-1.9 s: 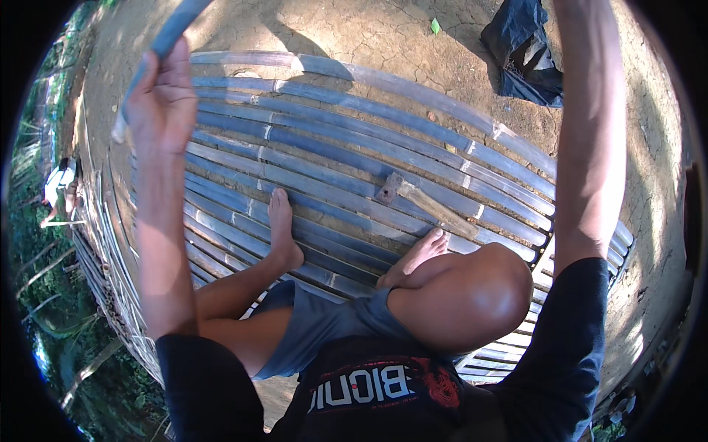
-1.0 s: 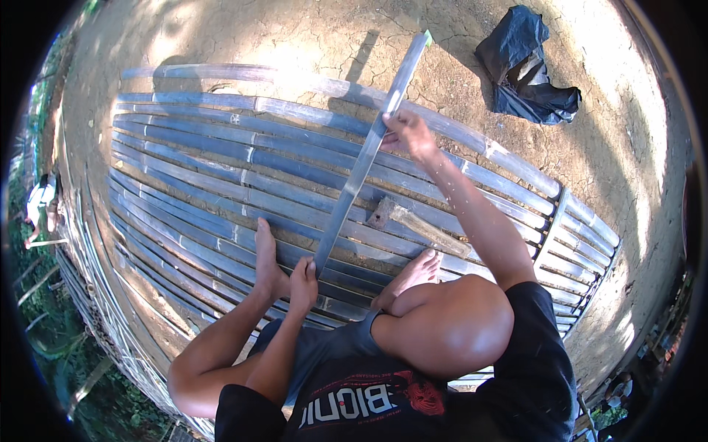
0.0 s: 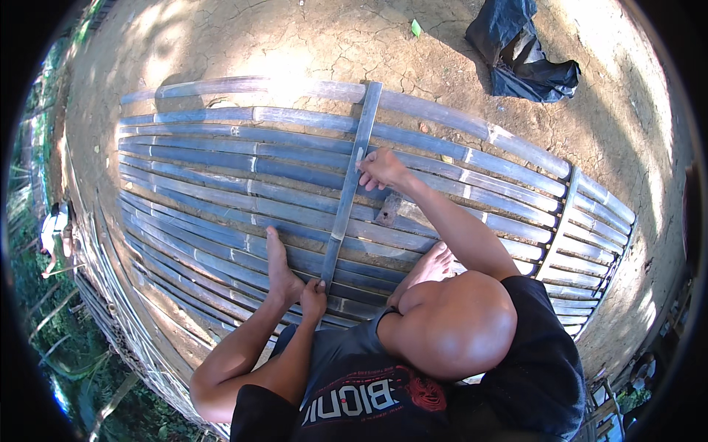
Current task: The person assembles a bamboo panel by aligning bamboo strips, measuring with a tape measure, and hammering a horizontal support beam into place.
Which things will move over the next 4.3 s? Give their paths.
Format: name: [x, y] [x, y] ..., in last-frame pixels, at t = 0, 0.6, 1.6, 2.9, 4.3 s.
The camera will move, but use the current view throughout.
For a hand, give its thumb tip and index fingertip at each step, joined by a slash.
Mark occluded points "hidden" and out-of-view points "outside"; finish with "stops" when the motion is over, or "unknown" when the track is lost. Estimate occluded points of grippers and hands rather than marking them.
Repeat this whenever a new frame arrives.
left hand: [322, 283]/[321, 284] [325, 284]/[323, 286] [329, 285]/[327, 287] [329, 273]/[320, 266] [342, 236]/[340, 232]
right hand: [358, 164]/[362, 173] [358, 164]/[365, 175] [379, 88]/[384, 77] stops

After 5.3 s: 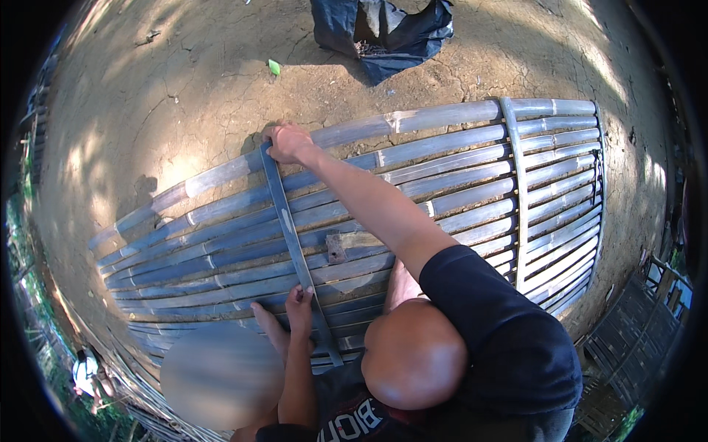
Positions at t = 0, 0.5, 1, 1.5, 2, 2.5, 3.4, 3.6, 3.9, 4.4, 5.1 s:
green tape measure: hidden hidden hidden hidden hidden hidden hidden hidden [395, 402] [399, 403] [502, 291]
left hand: [310, 286]/[310, 285] [313, 286]/[312, 284] [314, 286]/[315, 285] [314, 285]/[315, 284] [307, 287]/[309, 288] [310, 284]/[312, 283] [273, 233]/[273, 233] [273, 206]/[273, 206] [283, 184]/[281, 185] [288, 180]/[286, 180] [436, 242]/[430, 218]
right hand: [271, 148]/[268, 137] [273, 149]/[270, 138] [273, 148]/[270, 139] [272, 148]/[269, 139] [269, 149]/[266, 139] [275, 152]/[269, 140] [400, 225]/[394, 219] [432, 298]/[429, 293] [383, 371]/[379, 372] [387, 393]/[381, 395] [493, 290]/[502, 275]

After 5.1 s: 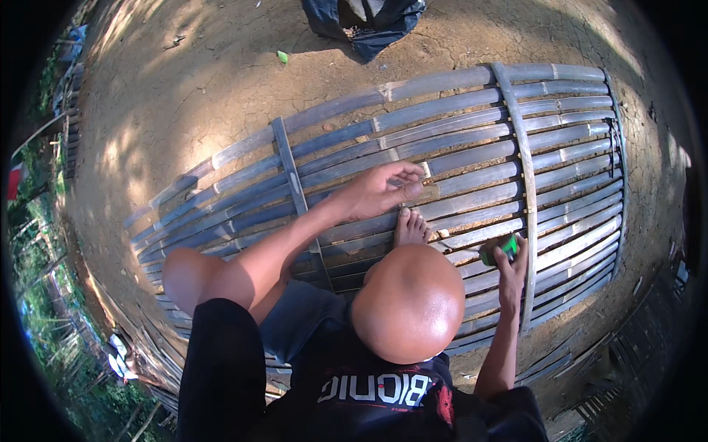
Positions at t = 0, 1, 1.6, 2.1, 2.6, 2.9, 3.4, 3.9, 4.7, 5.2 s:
green tape measure: [500, 250] [363, 170] [278, 139] [267, 133] [241, 150] [240, 155] [245, 147] [246, 144] [286, 148] [224, 112]
left hand: [413, 186]/[414, 170] [385, 180]/[371, 171] [292, 141]/[285, 144] [282, 133]/[275, 137] [253, 149]/[247, 153] [252, 154]/[247, 157] [261, 143]/[257, 147] [261, 143]/[256, 149] [295, 128]/[297, 144] [233, 102]/[224, 107]
right hand: [496, 253]/[508, 240] [386, 168]/[381, 172] [511, 92]/[509, 99] [505, 73]/[515, 83] [512, 78]/[515, 83] [510, 75]/[510, 78] [523, 78]/[523, 83] [526, 79]/[526, 82] [430, 78]/[429, 77] [374, 27]/[374, 28]

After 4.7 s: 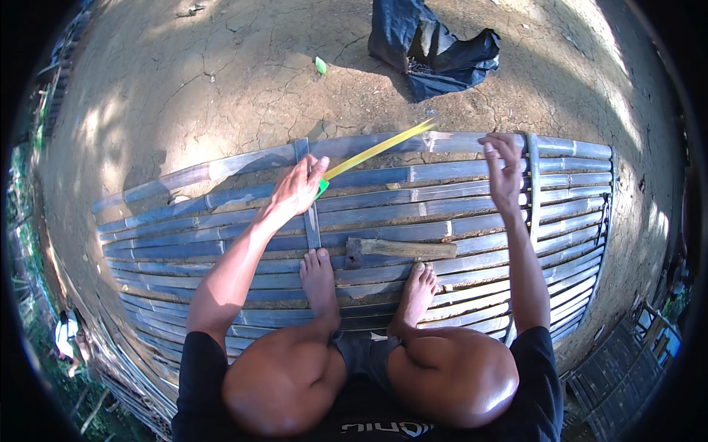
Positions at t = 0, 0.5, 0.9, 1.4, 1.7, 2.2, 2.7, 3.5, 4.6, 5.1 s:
green tape measure: [319, 186] [236, 113] [248, 120] [248, 120] [249, 119] [248, 120] [247, 119] hidden [243, 127] [243, 127]
wooden-handled hatchet: [394, 249] [394, 249] [394, 249] [394, 249] [394, 249] [394, 249] [394, 249] [394, 249] [399, 243] [385, 203]
small metal nail: hidden hidden hidden hidden hidden hidden [434, 67] [406, 75] [300, 147] [306, 146]
left hand: [327, 159]/[318, 173] [247, 101]/[233, 103] [259, 115]/[244, 109] [258, 115]/[246, 109] [258, 115]/[246, 109] [258, 114]/[246, 109] [255, 115]/[244, 110] [287, 112]/[285, 104] [299, 147]/[296, 143] [304, 147]/[302, 145]
right hand: [486, 146]/[482, 142] [433, 64]/[430, 65] [427, 70]/[426, 68] [434, 63]/[433, 61] [441, 70]/[445, 69] [432, 67]/[431, 68] [436, 68]/[436, 66] [407, 79]/[411, 87] [406, 260]/[408, 239] [389, 224]/[394, 210]

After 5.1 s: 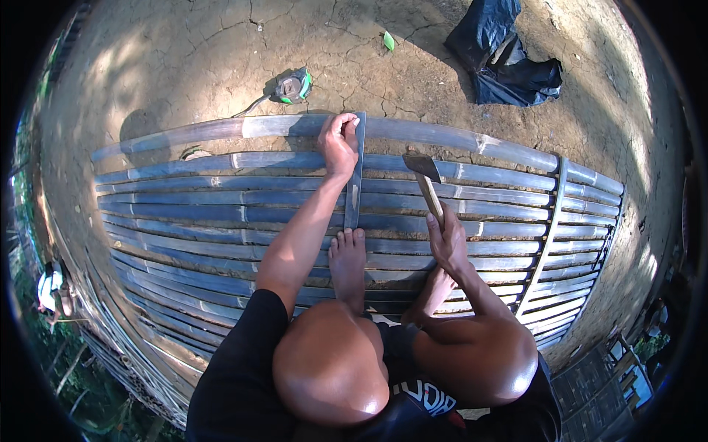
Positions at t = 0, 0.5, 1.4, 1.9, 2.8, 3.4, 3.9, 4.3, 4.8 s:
wooden-handled hatchet: [429, 193] [418, 165] [411, 179] [420, 175] [391, 145] [394, 146] [412, 135] [405, 142] [412, 134]
small metal nail: [357, 119] [347, 116] [339, 131] [353, 122] [356, 123] [357, 122] [357, 123] [357, 123] hidden
left hand: [354, 120]/[352, 117] [347, 119]/[345, 115] [337, 130]/[335, 125] [352, 122]/[351, 120] [351, 128]/[352, 123] [353, 127]/[353, 123] [345, 128]/[336, 109] [336, 136]/[328, 114] [338, 138]/[331, 113]
right hand: [432, 215]/[436, 202] [420, 189]/[423, 180] [416, 203]/[422, 204] [423, 199]/[426, 196] [399, 168]/[403, 157] [395, 169]/[401, 153] [414, 159]/[419, 154] [411, 167]/[416, 158] [418, 156]/[423, 148]

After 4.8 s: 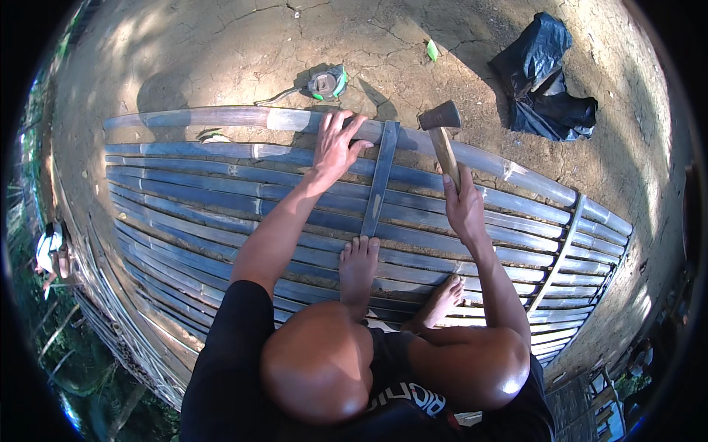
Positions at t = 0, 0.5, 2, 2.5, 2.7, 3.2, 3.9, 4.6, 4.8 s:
wooden-handled hatchet: [445, 151] [460, 145] [436, 155] [435, 144] [466, 137] [460, 139] [429, 144] [462, 146] [462, 150]
right hand: [449, 176]/[454, 167] [470, 164]/[473, 154] [437, 179]/[443, 159] [440, 171]/[446, 159] [466, 153]/[471, 162] [464, 160]/[472, 154] [440, 163]/[446, 147] [467, 159]/[474, 165] [467, 162]/[473, 169]

